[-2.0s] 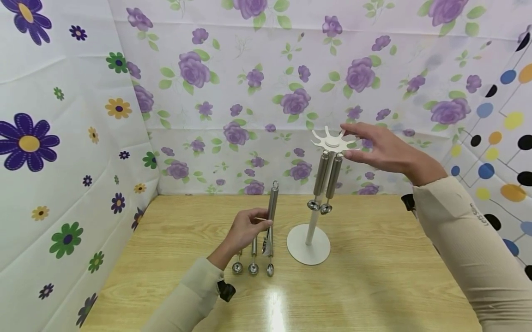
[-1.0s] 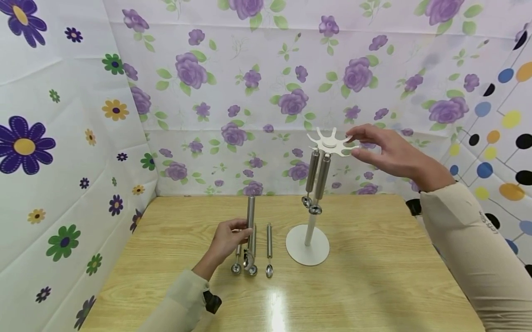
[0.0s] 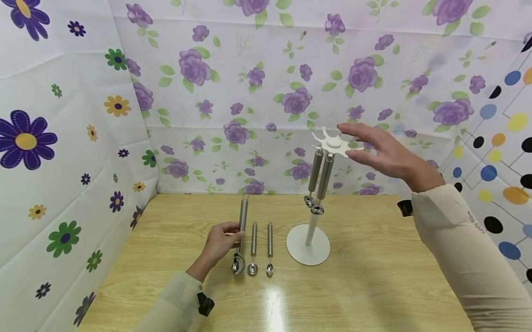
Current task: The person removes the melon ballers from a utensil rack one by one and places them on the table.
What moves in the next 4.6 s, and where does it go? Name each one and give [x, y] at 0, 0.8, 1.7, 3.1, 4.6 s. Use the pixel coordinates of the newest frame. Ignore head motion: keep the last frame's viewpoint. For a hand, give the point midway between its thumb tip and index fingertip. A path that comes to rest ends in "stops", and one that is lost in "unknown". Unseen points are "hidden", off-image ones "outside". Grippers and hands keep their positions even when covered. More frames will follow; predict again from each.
large steel scoop: [241, 237] [230, 240] [224, 247] [222, 252] [221, 254]
left hand: [241, 228] [230, 232] [223, 238] [223, 244] [238, 211]

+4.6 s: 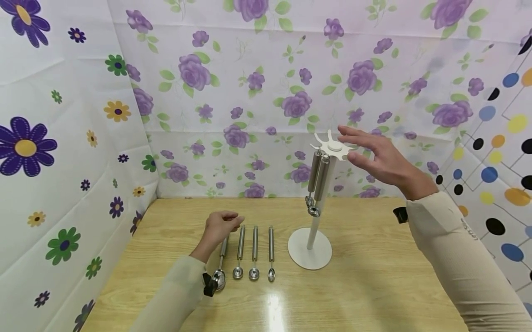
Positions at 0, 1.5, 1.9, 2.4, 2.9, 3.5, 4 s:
small steel melon baller: [313, 178] [313, 178] [313, 178] [313, 179] [306, 179] [291, 181] [267, 197]
left hand: [239, 215] [289, 188] [303, 186] [311, 184] [301, 183] [286, 185] [264, 199]

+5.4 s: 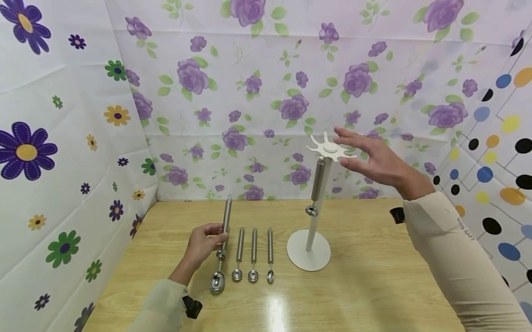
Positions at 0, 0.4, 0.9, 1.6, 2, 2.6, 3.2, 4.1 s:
small steel melon baller: [225, 229] [219, 232] [210, 241] [203, 251] stops
left hand: [225, 229] [218, 232] [210, 239] [205, 250] [207, 254] [204, 244] [220, 226] [271, 210]

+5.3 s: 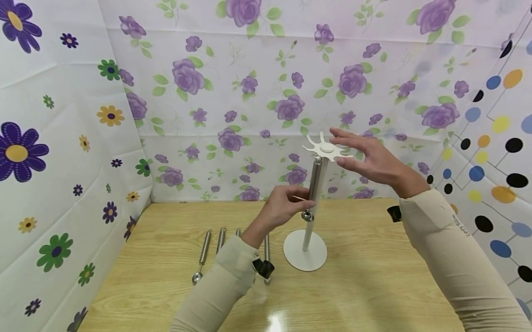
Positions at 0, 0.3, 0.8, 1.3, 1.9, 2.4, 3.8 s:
steel melon baller: [313, 189] [309, 190] [289, 192] [264, 196] [236, 211] [222, 219] [188, 252]
left hand: [310, 199] [306, 200] [286, 202] [262, 206] [236, 218] [222, 223] [188, 253]

